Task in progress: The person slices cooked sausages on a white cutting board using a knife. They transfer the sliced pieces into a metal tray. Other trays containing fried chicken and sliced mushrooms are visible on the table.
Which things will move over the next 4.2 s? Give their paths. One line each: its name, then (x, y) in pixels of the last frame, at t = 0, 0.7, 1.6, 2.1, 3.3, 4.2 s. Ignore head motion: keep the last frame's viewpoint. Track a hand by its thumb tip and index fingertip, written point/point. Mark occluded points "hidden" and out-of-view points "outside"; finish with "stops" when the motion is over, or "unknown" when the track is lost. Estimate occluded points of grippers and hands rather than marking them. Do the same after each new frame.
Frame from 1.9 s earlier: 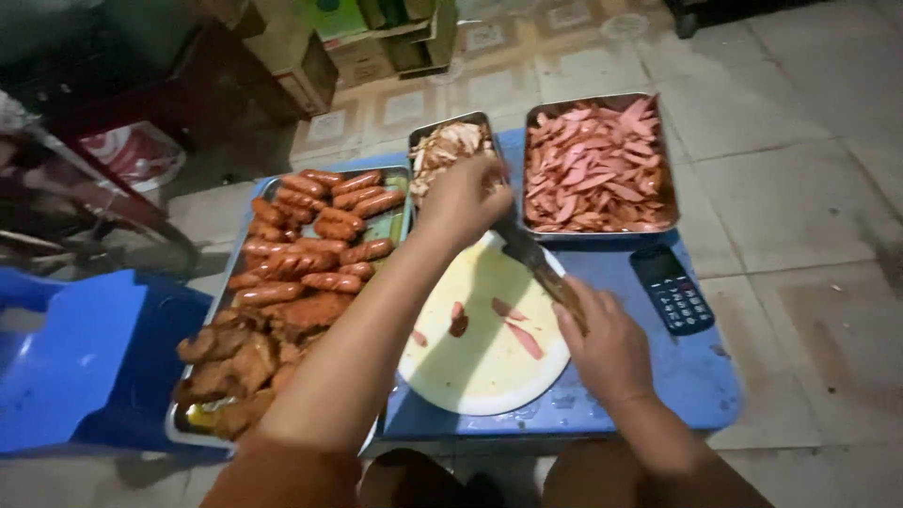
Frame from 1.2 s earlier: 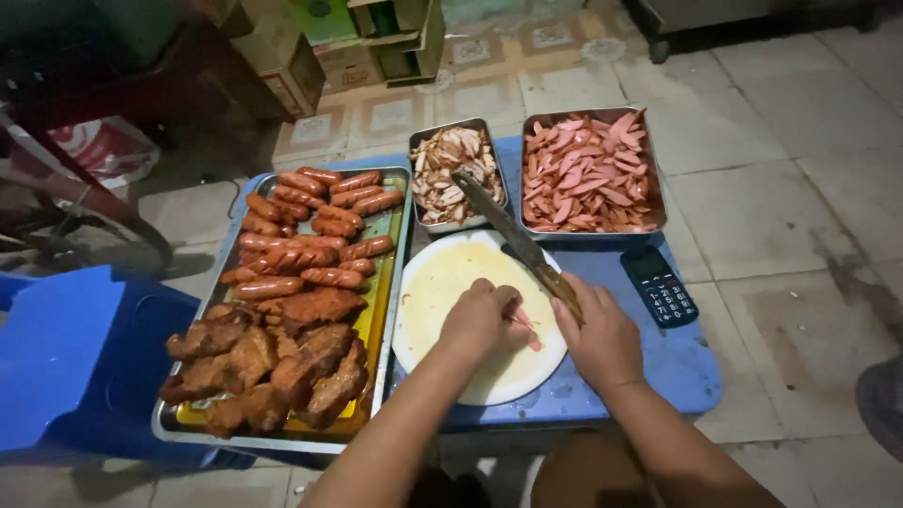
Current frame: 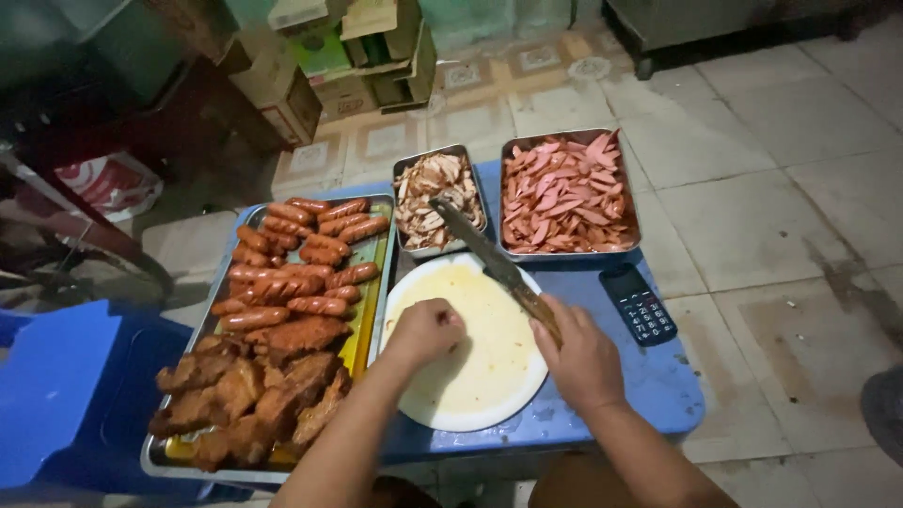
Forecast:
knife with wooden handle: (494, 262) (509, 278) (502, 274) (517, 283) (516, 288) (513, 281)
handful of sausage slices: (449, 322) (551, 175) hidden hidden hidden hidden
left hand: (454, 326)/(453, 327) (567, 183)/(561, 166) (566, 212)/(588, 191) (573, 209)/(582, 201) (594, 202)/(593, 170) (562, 209)/(574, 192)

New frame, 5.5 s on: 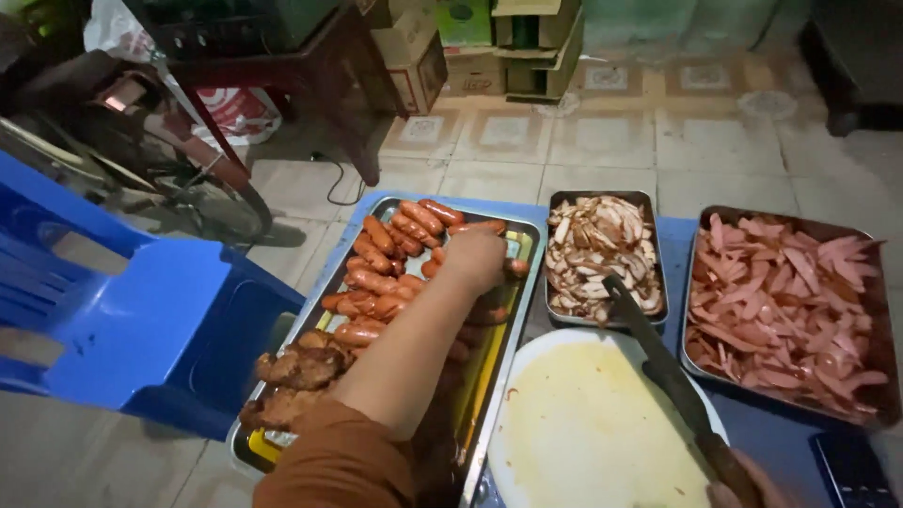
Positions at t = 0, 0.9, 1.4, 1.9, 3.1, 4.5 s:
knife with wooden handle: (677, 388) (649, 507) outside outside outside outside
cooked sausage: (508, 267) (597, 476) (597, 478) (596, 466) (619, 475) (588, 473)
left hand: (504, 265)/(496, 256) (602, 498)/(601, 469) (603, 488)/(593, 460) (597, 489)/(590, 459) (591, 484)/(595, 486) (575, 484)/(575, 467)
right hand: (709, 471)/(709, 439) outside outside outside outside outside

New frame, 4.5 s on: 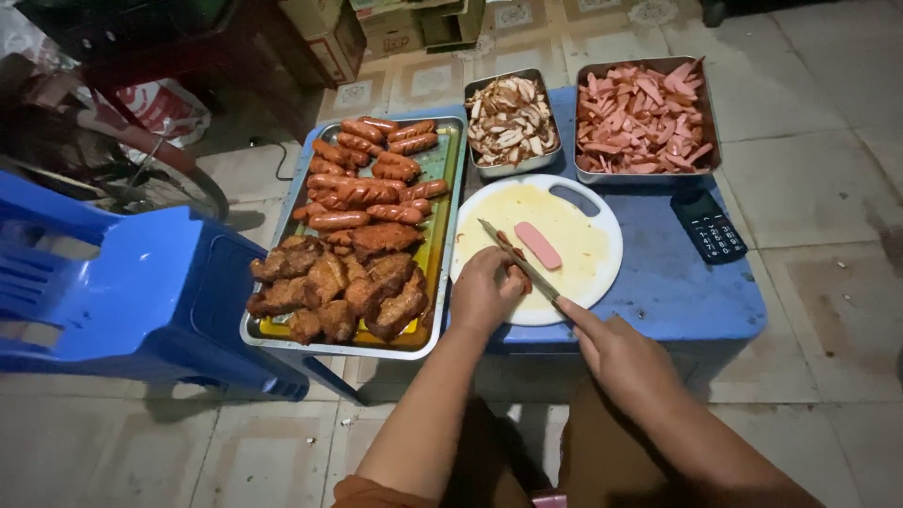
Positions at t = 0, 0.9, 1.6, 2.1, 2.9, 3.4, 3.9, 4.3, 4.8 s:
knife with wooden handle: (539, 279) (553, 298) (556, 299) (553, 296) (542, 286) (550, 295) (554, 297) (537, 282) (528, 278)
left hand: (513, 271)/(513, 265) (512, 269)/(509, 271) (513, 273)/(510, 273) (516, 275)/(509, 271) (516, 278)/(510, 271) (519, 278)/(511, 273) stops
right hand: (581, 341)/(563, 303) (618, 367)/(596, 317) (616, 364)/(594, 319) (622, 360)/(598, 317) (596, 339)/(576, 302) (617, 352)/(595, 314) (621, 354)/(597, 315) (592, 332)/(575, 296) (582, 330)/(566, 297)

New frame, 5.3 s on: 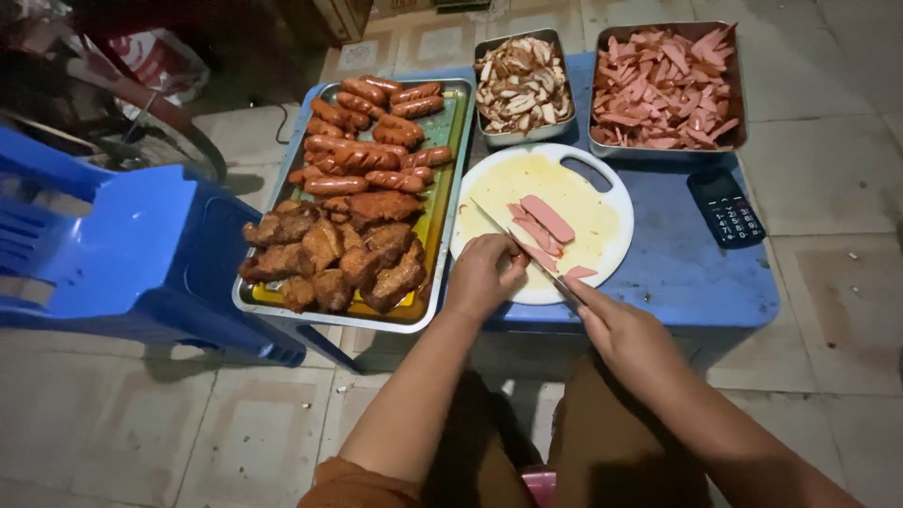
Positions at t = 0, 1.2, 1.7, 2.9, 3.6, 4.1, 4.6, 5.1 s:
knife with wooden handle: (533, 260) (522, 253) (553, 260) (540, 269) (539, 269) (550, 278) (537, 257) (540, 256)
cooked sausage: (531, 240) (535, 235) (552, 215) (514, 253) stops
left hand: (520, 261)/(514, 255) (519, 263)/(514, 259) (533, 204)/(530, 189) (509, 249)/(507, 242) (517, 257)/(513, 249) (515, 256)/(511, 250) (514, 259)/(510, 259) (510, 259)/(508, 260)
right hand: (585, 316)/(569, 278) (572, 309)/(556, 272) (601, 300)/(581, 265) (593, 338)/(575, 292) (590, 327)/(574, 287) (608, 343)/(590, 299) (594, 324)/(576, 282) (589, 317)/(574, 279)

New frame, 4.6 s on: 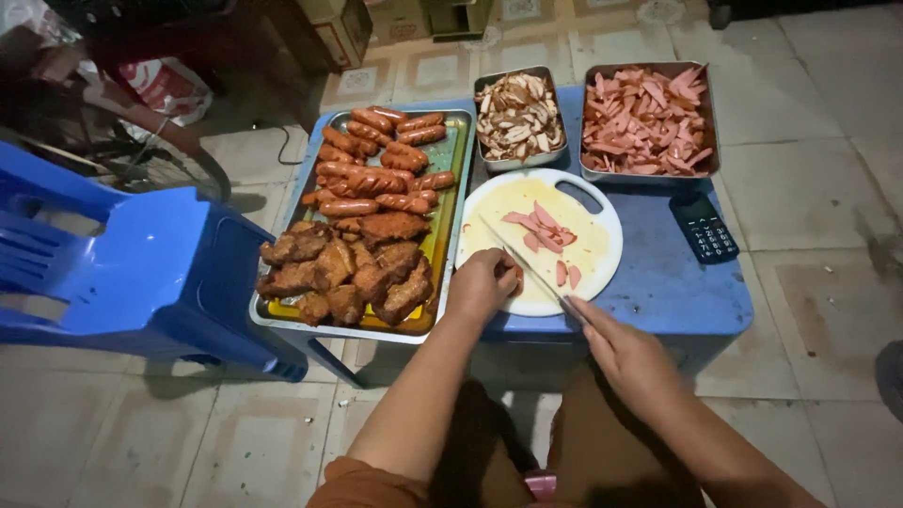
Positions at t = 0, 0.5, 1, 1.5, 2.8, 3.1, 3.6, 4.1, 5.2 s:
knife with wooden handle: (536, 274) (538, 273) (534, 272) (521, 274) (530, 256) (525, 275) (524, 276) (524, 268) (557, 267)
cooked sausage: (515, 274) (515, 273) (516, 269) (517, 267) (517, 270) (516, 274) (519, 273) (523, 266) (543, 227)
left hand: (514, 276)/(511, 276) (511, 276)/(508, 277) (514, 280)/(513, 274) (517, 285)/(512, 276) (513, 285)/(513, 277) (513, 286)/(511, 277) (514, 286)/(505, 283) (514, 286)/(508, 281) (547, 259)/(535, 261)
right hand: (589, 334)/(572, 297) (584, 328)/(570, 294) (580, 324)/(564, 289) (568, 322)/(553, 287) (568, 308)/(555, 277) (573, 329)/(558, 294) (571, 334)/(557, 299) (571, 323)/(557, 288) (594, 311)/(588, 271)

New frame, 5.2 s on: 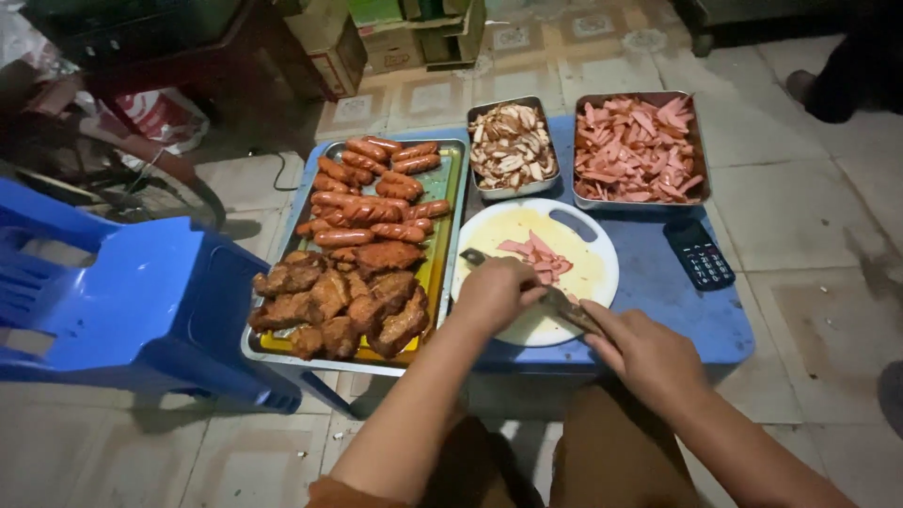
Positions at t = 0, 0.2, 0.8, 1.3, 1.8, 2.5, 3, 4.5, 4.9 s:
knife with wooden handle: (553, 299) (549, 301) (597, 296) (580, 273) (542, 300) (510, 291) (558, 328) (532, 325) (523, 317)
cooked sausage: (371, 213) (371, 213) (371, 217) (438, 233) (506, 295) (503, 293) (507, 290) (497, 309) (502, 309)
left hand: (542, 290)/(530, 292) (544, 274)/(537, 267) (363, 219)/(371, 206) (429, 245)/(446, 224) (507, 306)/(503, 286) (508, 306)/(501, 294) (506, 308)/(499, 293) stops
right hand: (592, 343)/(584, 303) (600, 351)/(591, 313) (652, 315)/(634, 296) (621, 334)/(606, 311) (585, 362)/(567, 313) (563, 350)/(536, 308) (649, 421)/(612, 356) (592, 402)/(572, 352) (576, 388)/(549, 341)

